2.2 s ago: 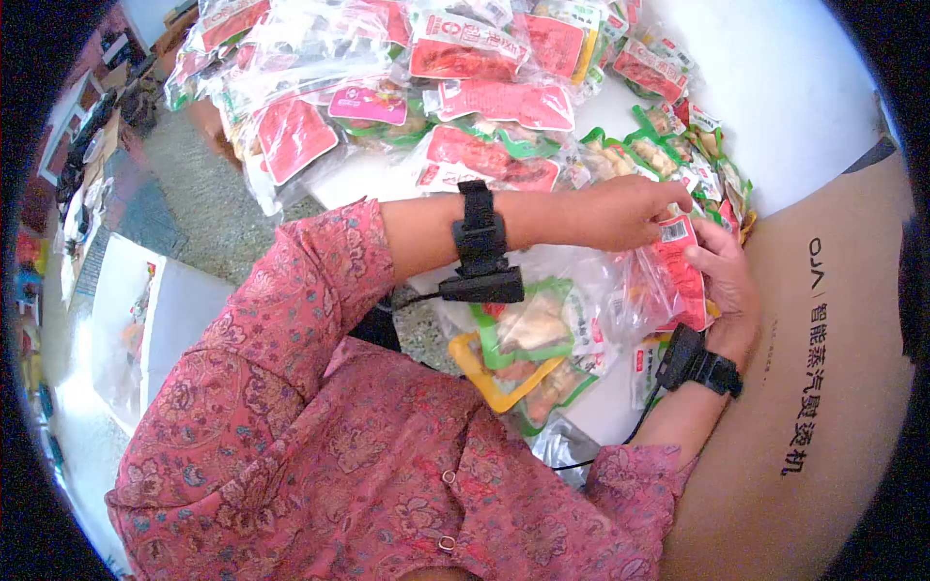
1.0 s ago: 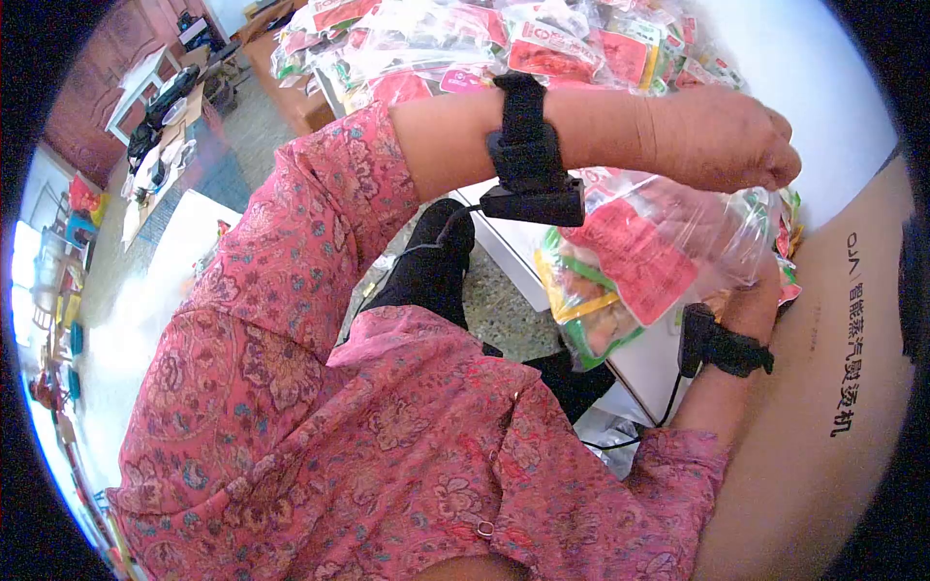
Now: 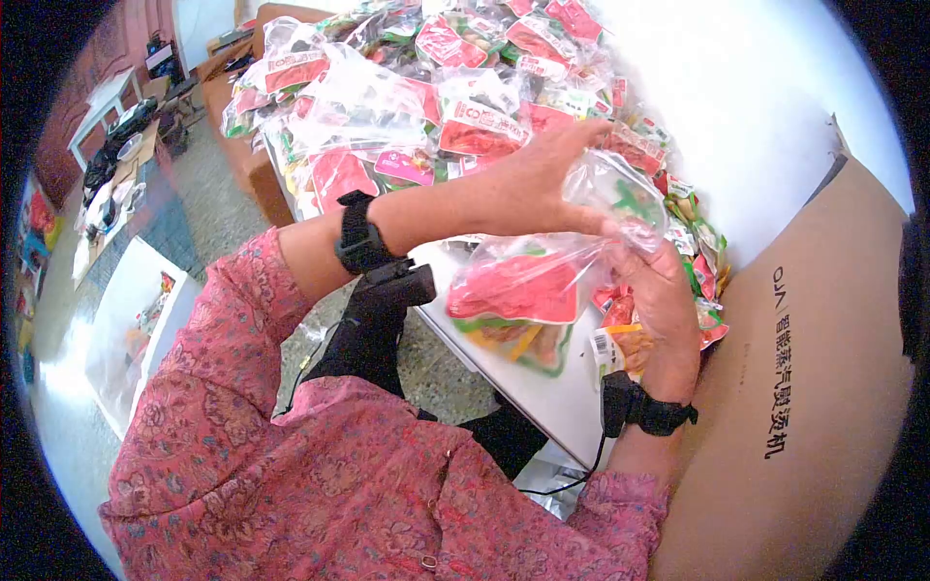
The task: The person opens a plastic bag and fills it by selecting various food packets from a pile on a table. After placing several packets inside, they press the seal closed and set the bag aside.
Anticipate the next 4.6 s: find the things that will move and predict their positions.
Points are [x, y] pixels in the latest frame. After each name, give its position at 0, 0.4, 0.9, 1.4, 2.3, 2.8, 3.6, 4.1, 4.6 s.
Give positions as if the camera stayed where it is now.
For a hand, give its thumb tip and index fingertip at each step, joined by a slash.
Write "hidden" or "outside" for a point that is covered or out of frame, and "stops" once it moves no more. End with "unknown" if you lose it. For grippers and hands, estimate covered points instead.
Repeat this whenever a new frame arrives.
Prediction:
clear zip bag filled with snack packets: [545, 276] [558, 262] [541, 261] [628, 240] [635, 142] [628, 151] stops
red snack packet: [516, 288] [545, 273] [527, 266] [634, 237] [642, 158] [628, 153] stops
left hand: [612, 217]/[613, 138] [590, 208]/[585, 212] [610, 190]/[609, 188] [514, 231]/[520, 221] [423, 318]/[431, 311] [423, 319]/[438, 311] [429, 311]/[445, 303] [435, 307]/[450, 300] [430, 312]/[442, 304]
right hand: [615, 243]/[601, 232] [661, 216]/[692, 180] [549, 256]/[608, 197] [675, 221]/[672, 217] [640, 142]/[649, 137] [626, 194]/[624, 187] [668, 195]/[675, 198] [666, 181]/[671, 176] [702, 233]/[701, 227]

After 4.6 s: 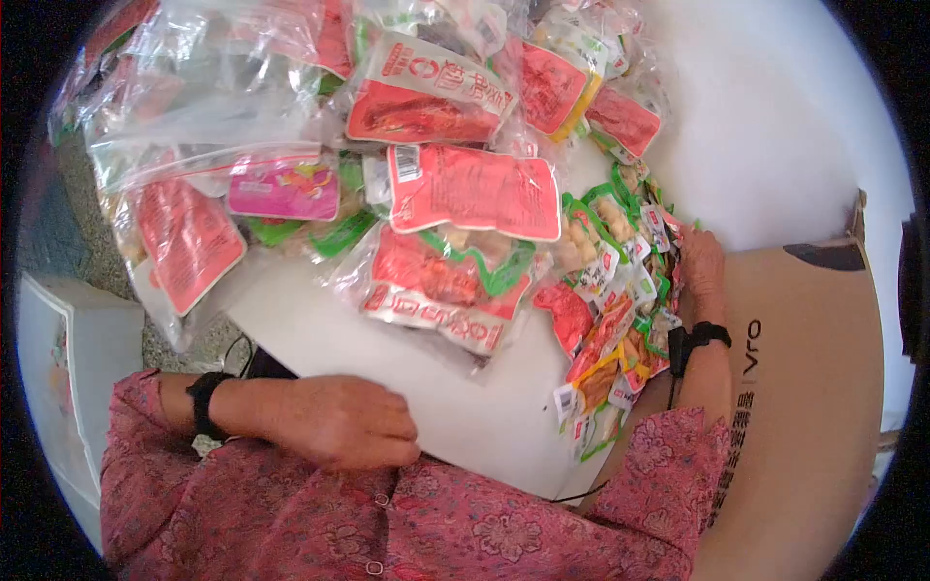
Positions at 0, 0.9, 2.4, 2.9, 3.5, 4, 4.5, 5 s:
clear zip bag: [203, 99] [177, 57] [328, 283] [348, 275] [340, 287] [373, 267] [345, 295] [325, 319]
clear zip bag: [206, 105] [142, 74] [312, 375] [302, 394] [341, 408] [310, 467] hidden [249, 139]
left hand: [383, 466]/[396, 450] [140, 280]/[135, 237] [418, 436]/[412, 336] [326, 308]/[338, 303] [451, 340]/[432, 318] [377, 342]/[350, 321] unknown
right hand: [687, 242]/[686, 233] [539, 359]/[539, 327] [427, 399]/[425, 381] [510, 424]/[497, 409] [493, 373]/[481, 361] [552, 374]/[510, 369] [482, 404]/[462, 383] [455, 408]/[444, 405]

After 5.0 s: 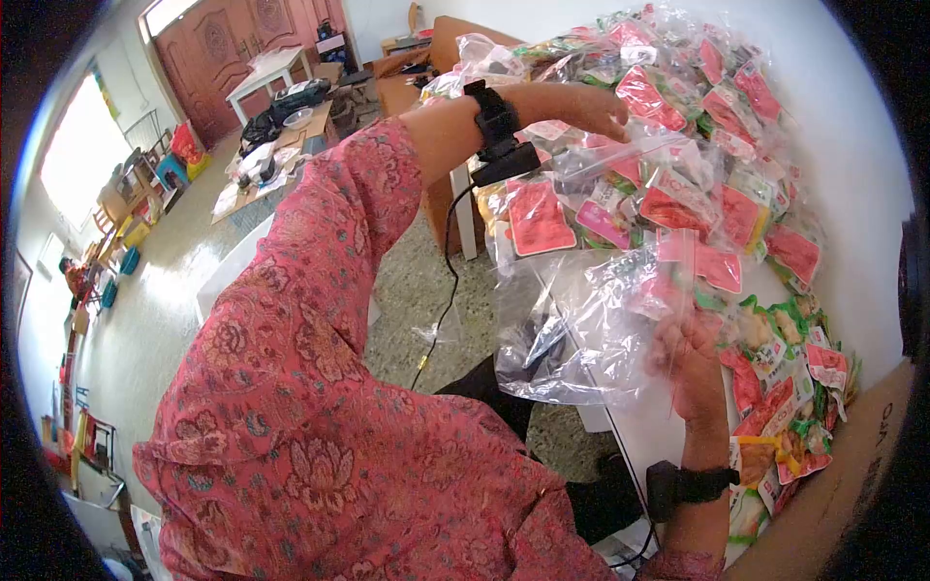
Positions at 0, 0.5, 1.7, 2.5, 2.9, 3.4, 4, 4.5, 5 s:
clear zip bag: [589, 322] [586, 404] [690, 470] [697, 474] [690, 475] [697, 467] [707, 461] [695, 473] [707, 465]
green-edged packet of white chunks: hidden hidden hidden hidden [757, 325] [802, 352] [774, 365] [785, 416] [782, 366]
left hand: [625, 140]/[619, 124] [638, 364]/[679, 359] [757, 411]/[761, 406] [751, 432]/[761, 430] [747, 427]/[757, 421] [777, 386]/[768, 394] [775, 364]/[776, 374] [773, 413]/[772, 425] [779, 383]/[778, 393]
right hand: [671, 329]/[664, 332] [666, 351]/[661, 351] [827, 380]/[821, 372] [794, 386]/[795, 375] [747, 359]/[767, 311] [794, 380]/[816, 351] [797, 378]/[793, 369] [817, 376]/[819, 365] [814, 360]/[803, 344]

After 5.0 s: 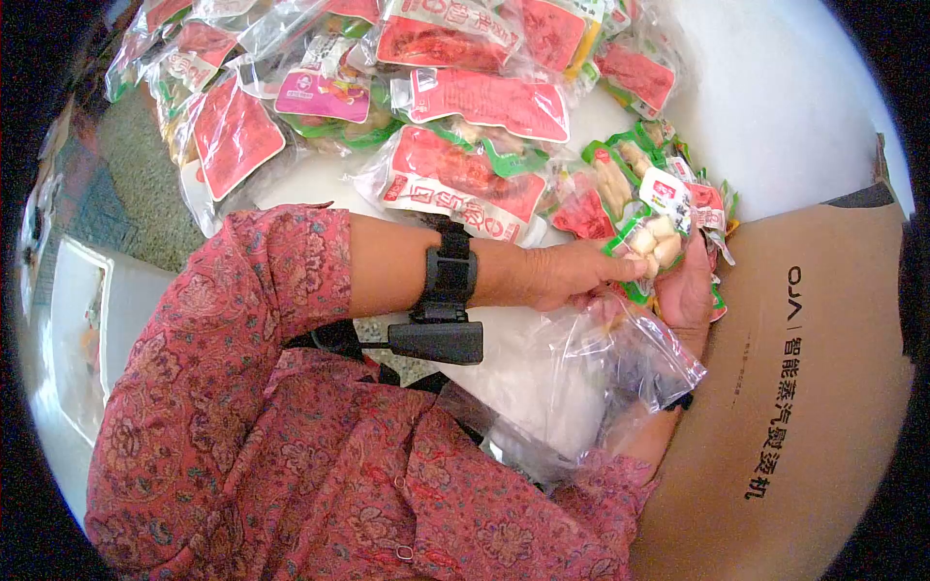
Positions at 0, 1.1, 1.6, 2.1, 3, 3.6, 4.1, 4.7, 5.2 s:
clear zip bag: [574, 381] [562, 380] [559, 383] [555, 387] [555, 390] [557, 391] [573, 382] stops
green-edged packet of white chunks: [652, 235] [659, 243] [657, 249] [661, 249] [659, 249] [680, 274] [660, 227] stops
left hand: [654, 268]/[652, 272] [645, 256]/[643, 288] [642, 264]/[644, 281] [649, 279]/[644, 287] [647, 257]/[641, 297] [651, 308]/[659, 305] [631, 282]/[633, 256] [624, 267]/[635, 262] [618, 275]/[634, 263]
right hand: [701, 232]/[676, 200] [702, 225]/[679, 204] [700, 230]/[675, 209] [702, 228]/[671, 202] [710, 232]/[684, 203] [704, 261]/[677, 205] [690, 226]/[669, 200] [668, 246]/[659, 211] [662, 249]/[657, 212]

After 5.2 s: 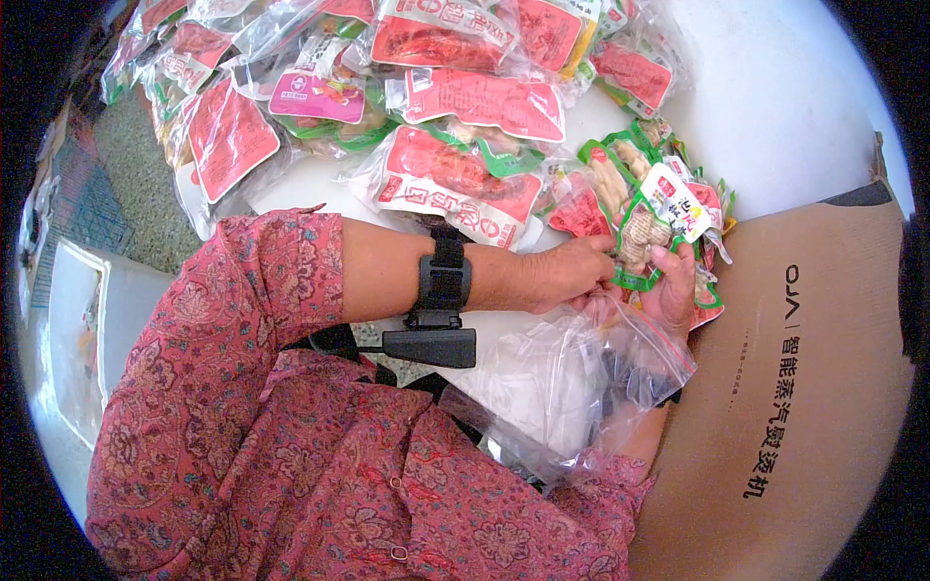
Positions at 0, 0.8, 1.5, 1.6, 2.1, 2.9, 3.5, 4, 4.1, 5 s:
clear zip bag: [567, 381] [565, 386] [564, 396] [562, 397] [561, 410] [569, 353] [569, 358] [569, 353] [567, 353] [556, 353]
green-edged packet of white chunks: [657, 227] [694, 244] [676, 324] [672, 348] [626, 405] [524, 339] [538, 331] stops
green-edged packet of pale strips: [634, 157] [634, 157] [634, 157] [634, 157] [634, 157] [634, 157] [634, 157] [626, 153] [627, 152] [666, 179]
left hand: [614, 275]/[631, 263] [626, 296]/[641, 286] [645, 324]/[632, 301] [661, 321]/[653, 295] [696, 338]/[691, 306] [723, 289]/[696, 266] [635, 330]/[630, 326] [649, 279]/[655, 297] [648, 289]/[652, 305] [650, 284]/[642, 297]
right hand: [659, 248]/[653, 211] [722, 243]/[720, 216] [696, 299]/[683, 270] [697, 312]/[676, 289] [659, 369]/[645, 326] [634, 348]/[623, 325] [663, 222]/[658, 201] [622, 169]/[646, 141] [620, 169]/[644, 138] [707, 176]/[698, 159]

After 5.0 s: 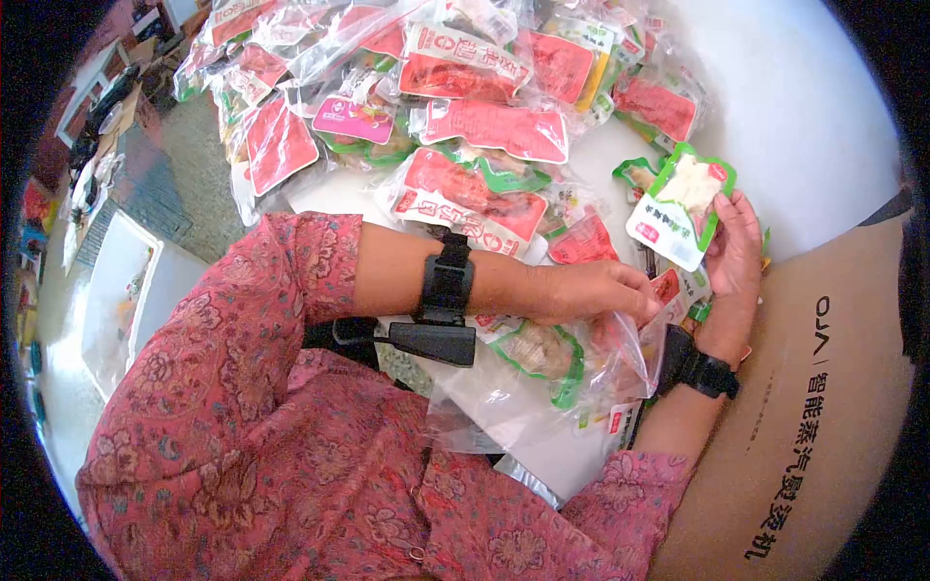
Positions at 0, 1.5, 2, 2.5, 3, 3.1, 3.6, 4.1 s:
clear zip bag: [552, 375] [562, 343] [564, 349] [561, 348] [561, 346] [562, 342] [566, 357] [563, 346]
green-edged packet of pale strips: [682, 206] [665, 224] [669, 228] [668, 229] [672, 228] [675, 224] [720, 241] [696, 201]
left hand: [654, 307]/[649, 325] [657, 197]/[664, 212] [659, 210]/[667, 217] [659, 212]/[669, 214] [665, 220]/[666, 221] [660, 233]/[663, 233] [661, 222]/[679, 282] [663, 214]/[678, 184]
right hand: [721, 198]/[714, 183] [713, 194]/[695, 178] [724, 205]/[703, 188] [724, 205]/[705, 190] [727, 209]/[705, 191] [731, 201]/[712, 182] [771, 218]/[752, 211] [781, 196]/[741, 167]

